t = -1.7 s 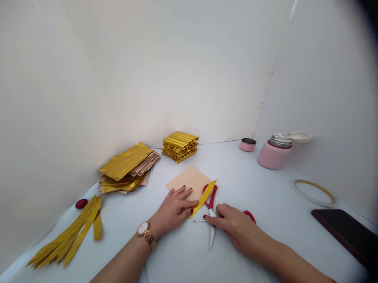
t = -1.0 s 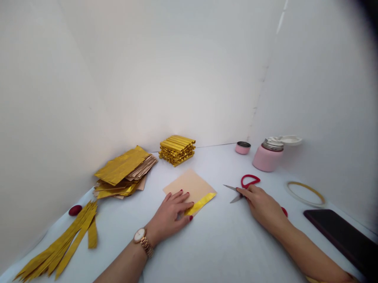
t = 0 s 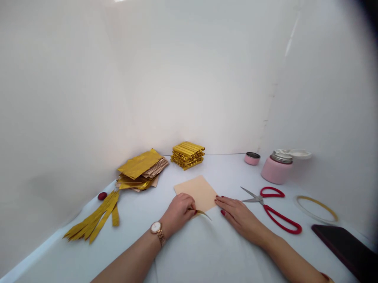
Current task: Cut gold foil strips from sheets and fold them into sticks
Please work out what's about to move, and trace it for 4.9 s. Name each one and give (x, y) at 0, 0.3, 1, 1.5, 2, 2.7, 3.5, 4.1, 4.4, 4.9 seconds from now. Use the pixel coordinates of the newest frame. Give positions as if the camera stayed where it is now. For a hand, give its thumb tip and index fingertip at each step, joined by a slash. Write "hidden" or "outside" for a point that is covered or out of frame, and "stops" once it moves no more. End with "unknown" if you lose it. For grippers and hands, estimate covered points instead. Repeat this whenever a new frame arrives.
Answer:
gold foil strip: (202, 213) (183, 204) (109, 206) (116, 208) (113, 207) (114, 207) hidden hidden hidden hidden
left hand: (194, 210)/(197, 212) (174, 205)/(179, 207) (113, 211)/(102, 199) (108, 215)/(103, 200) (109, 211)/(108, 204) (108, 211)/(106, 209) (102, 204)/(99, 206) (106, 215)/(102, 207) (98, 216)/(104, 206) (175, 224)/(178, 205)

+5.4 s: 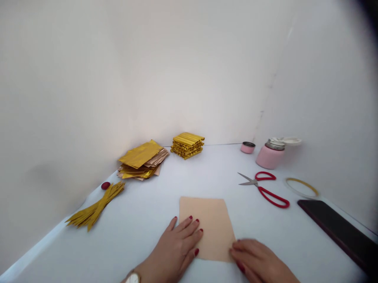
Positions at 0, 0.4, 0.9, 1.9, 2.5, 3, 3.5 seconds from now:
gold foil sheet with tan back: (206, 226) (203, 225) (208, 224) (203, 222) (203, 221) (166, 189) (165, 178)
left hand: (196, 251)/(207, 234) (194, 252)/(193, 219) (197, 214)/(196, 199) (193, 213)/(191, 196) (206, 271)/(208, 232) (153, 195)/(156, 193) (155, 189)/(156, 182)

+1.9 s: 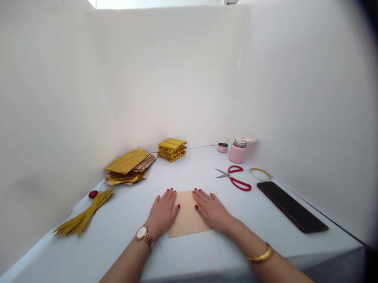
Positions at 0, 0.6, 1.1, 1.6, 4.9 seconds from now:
gold foil sheet with tan back: (188, 211) (188, 209) (154, 187) (153, 177) (189, 216)
left hand: (178, 203)/(177, 191) (189, 242)/(190, 214) (142, 191)/(145, 190) (144, 184)/(144, 179) (194, 235)/(195, 211)
right hand: (194, 206)/(190, 194) (198, 205)/(193, 194) (196, 186)/(199, 177) (157, 274)/(146, 261) (193, 215)/(189, 199)

